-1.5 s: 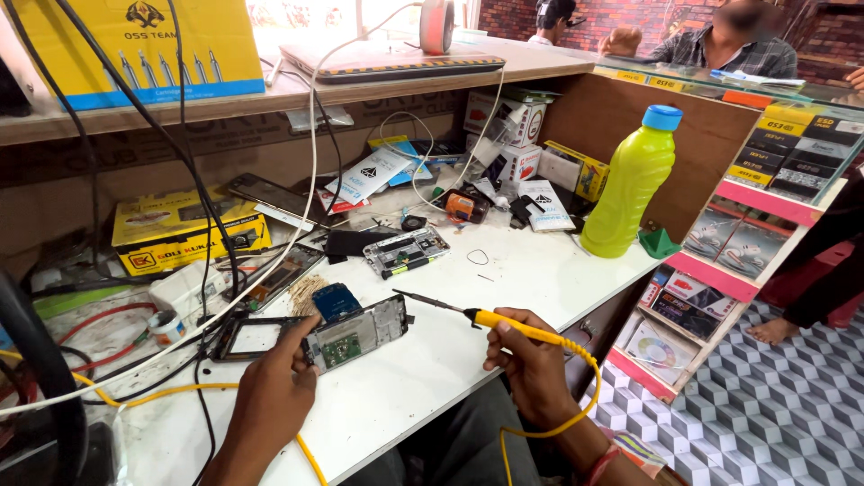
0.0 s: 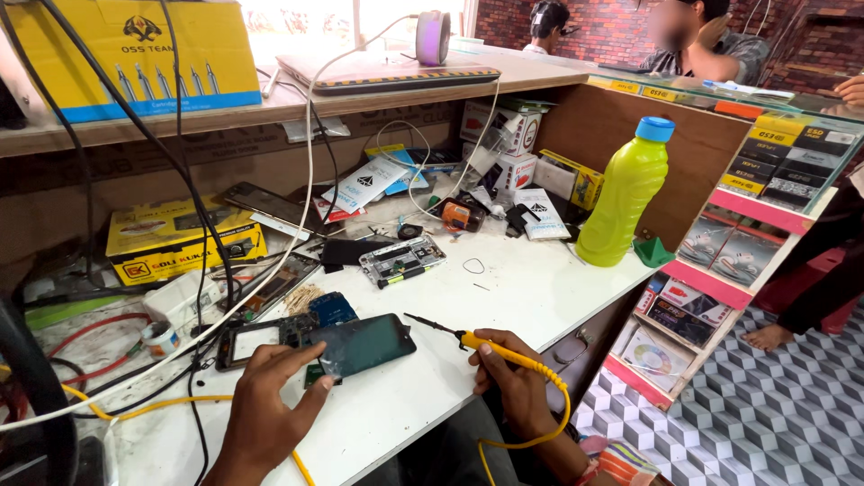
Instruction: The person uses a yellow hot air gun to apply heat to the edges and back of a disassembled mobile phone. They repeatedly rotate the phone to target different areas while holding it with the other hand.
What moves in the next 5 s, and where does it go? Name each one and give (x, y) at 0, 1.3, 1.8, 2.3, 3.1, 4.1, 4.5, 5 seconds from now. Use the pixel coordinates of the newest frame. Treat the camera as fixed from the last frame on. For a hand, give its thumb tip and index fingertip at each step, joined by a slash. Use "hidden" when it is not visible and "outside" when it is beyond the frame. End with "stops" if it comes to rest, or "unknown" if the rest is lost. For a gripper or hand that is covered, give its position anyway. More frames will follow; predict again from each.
yellow soldering iron: (491, 347) (486, 345) (503, 332) (525, 325) (520, 341) (517, 343) (512, 346) (519, 344)
phone screen assembly with metal back: (362, 344) (358, 339) (362, 343) (390, 373) (395, 377) (393, 374) stops
left hand: (325, 382)/(319, 344) (335, 388)/(319, 338) (323, 374)/(316, 359) (343, 390)/(336, 370) (350, 397)/(343, 385) stops
right hand: (484, 347)/(475, 337) (477, 356)/(476, 334) (497, 336)/(492, 320) (532, 328)/(519, 314) (528, 342)/(514, 326) (527, 343)/(512, 330) stops

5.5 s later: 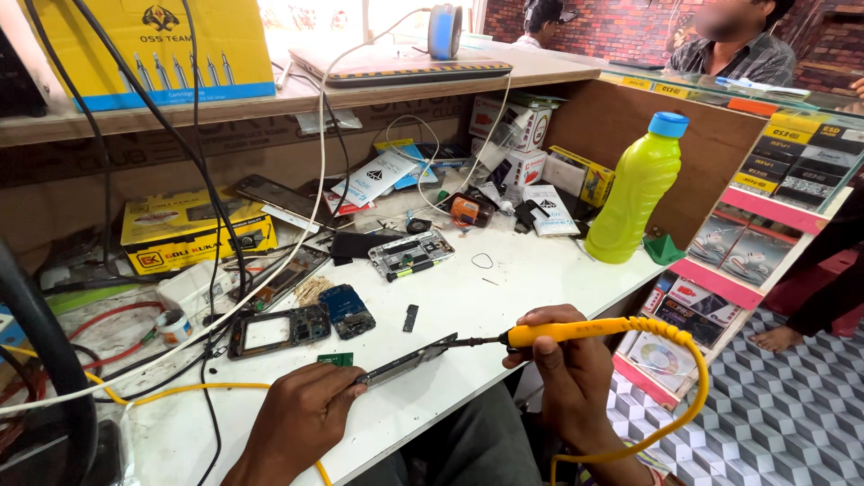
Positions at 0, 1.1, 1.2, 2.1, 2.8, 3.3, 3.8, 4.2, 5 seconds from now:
yellow soldering iron: (535, 333) (533, 333) (531, 333) (534, 327) (537, 326) (536, 326) (536, 327) (538, 329) (550, 312)
left hand: (362, 388)/(358, 375) (359, 385)/(357, 373) (357, 385)/(356, 370) (362, 388)/(363, 357) (362, 383)/(359, 361) (367, 383)/(361, 362) (364, 380)/(357, 368) (363, 383)/(361, 358) (357, 375)/(356, 347)
right hand: (544, 337)/(528, 322) (537, 337)/(525, 322) (535, 337)/(523, 321) (542, 329)/(530, 314) (546, 328)/(532, 313) (545, 328)/(531, 314) (540, 331)/(530, 316) (542, 333)/(538, 311) (556, 315)/(652, 281)

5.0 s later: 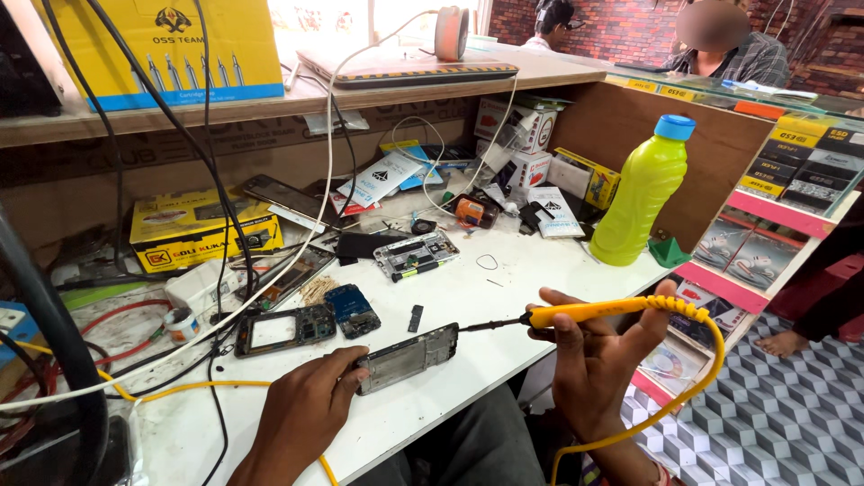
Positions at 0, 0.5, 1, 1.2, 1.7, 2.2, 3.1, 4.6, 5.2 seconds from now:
yellow soldering iron: (556, 315) (554, 315) (550, 315) (526, 327) (588, 313) (550, 317) (565, 324) (547, 326) (536, 329)
phone screen assembly with metal back: (406, 358) (408, 361) (408, 359) (406, 354) (405, 356) (413, 377) (413, 374) (408, 369) (404, 363)
left hand: (363, 375)/(362, 347) (367, 378)/(365, 358) (359, 380)/(366, 357) (350, 381)/(365, 357) (358, 379)/(362, 357) (361, 378)/(363, 361) (362, 377)/(361, 362) (347, 382)/(357, 362) (357, 375)/(358, 358)
right hand: (562, 318)/(660, 285) (561, 315)/(656, 282) (554, 318)/(646, 282) (529, 335)/(610, 290) (610, 317)/(675, 287) (565, 315)/(607, 291) (585, 316)/(631, 289) (562, 323)/(587, 283) (545, 334)/(566, 300)

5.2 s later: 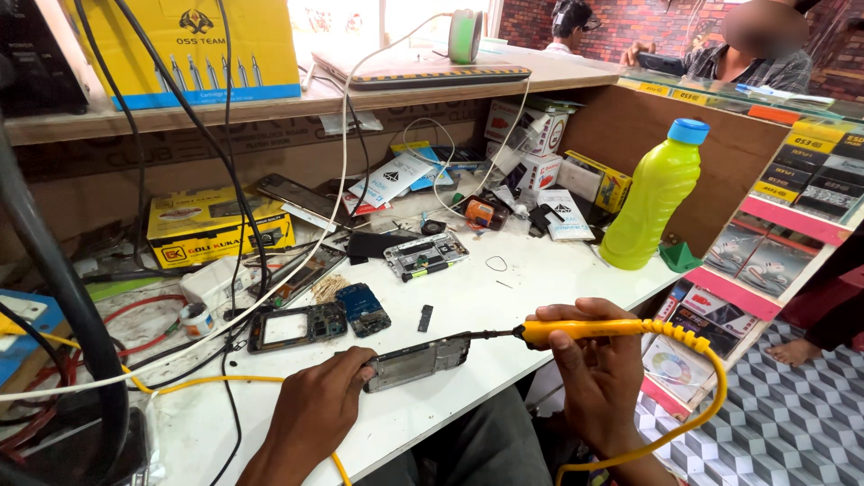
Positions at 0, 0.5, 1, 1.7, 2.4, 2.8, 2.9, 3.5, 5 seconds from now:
yellow soldering iron: (551, 331) (544, 328) (543, 324) (561, 307) (526, 331) (523, 332) (521, 335) (525, 334) (544, 321)
phone screen assembly with metal back: (416, 362) (413, 360) (413, 353) (406, 355) stops
left hand: (369, 373)/(370, 356) (369, 370)/(369, 351) (368, 381)/(368, 356) (359, 371)/(358, 327) (372, 382)/(367, 349) (366, 378)/(367, 345) (368, 381)/(371, 344) (362, 388)/(364, 316) (360, 391)/(365, 324)
right hand: (559, 337)/(581, 303) (550, 337)/(569, 313) (550, 326)/(563, 310) (586, 302)/(588, 277) (539, 328)/(542, 310) (536, 332)/(538, 313) (530, 336)/(535, 318) (533, 334)/(539, 317) (551, 324)/(562, 310)

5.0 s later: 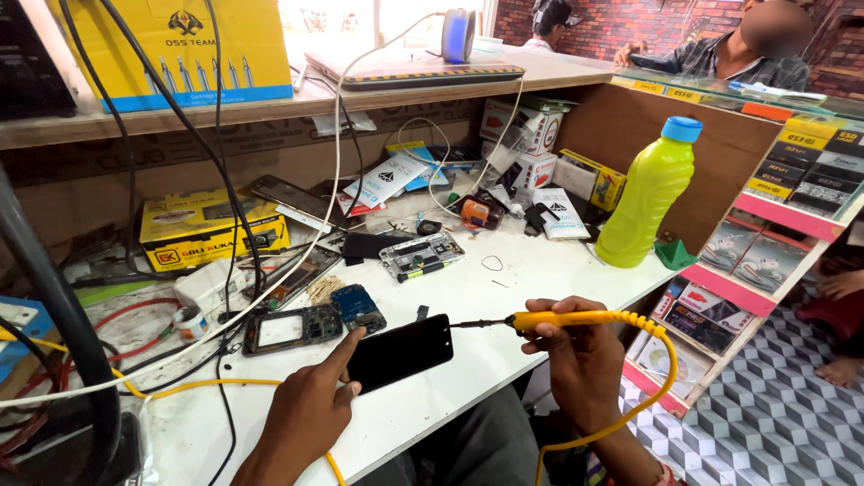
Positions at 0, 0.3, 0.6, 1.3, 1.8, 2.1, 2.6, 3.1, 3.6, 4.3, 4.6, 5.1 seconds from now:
yellow soldering iron: (537, 320) (538, 321) (541, 319) (540, 332) (528, 340) (525, 344) (523, 350) (506, 368) (499, 380) (497, 390) stops
left hand: (355, 392)/(359, 326) (356, 392)/(360, 326) (354, 392)/(361, 326) (333, 374)/(345, 347) (356, 378)/(352, 346) (356, 365)/(346, 329) (354, 368)/(343, 320) stops
right hand: (544, 323)/(555, 308) (543, 323)/(554, 309) (548, 320)/(563, 307) (556, 325)/(558, 313) (538, 332)/(541, 320) (536, 336)/(540, 323) (534, 347)/(540, 330) (511, 376)/(517, 357) (499, 392)/(511, 365) (492, 400)/(508, 382) (489, 401)/(506, 382) (482, 406)/(499, 390)

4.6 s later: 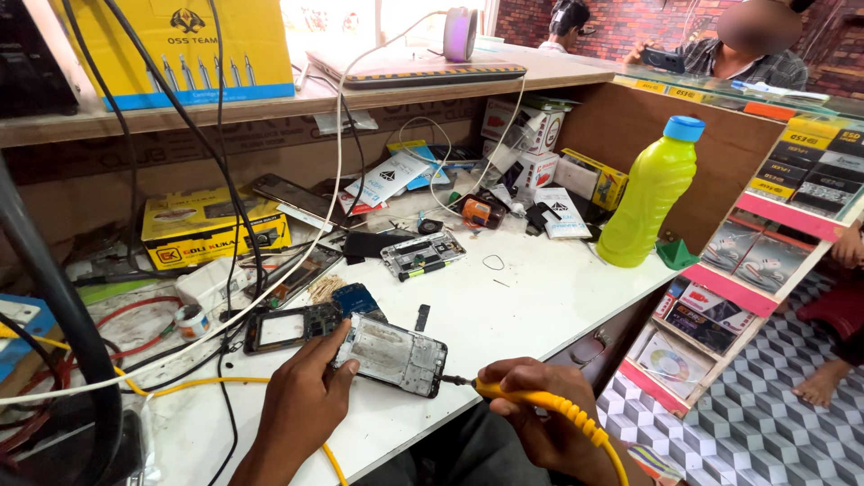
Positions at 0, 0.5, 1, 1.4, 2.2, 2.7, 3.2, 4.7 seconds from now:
yellow soldering iron: (498, 389) (495, 392) (498, 387) (500, 383) (501, 372) (501, 369) (503, 367) (506, 363)
right hand: (491, 400)/(508, 381) (484, 405)/(502, 389) (488, 398)/(506, 382) (493, 394)/(508, 378) (505, 385)/(512, 366) (503, 382)/(511, 362) (502, 383)/(511, 362) (507, 375)/(512, 359)

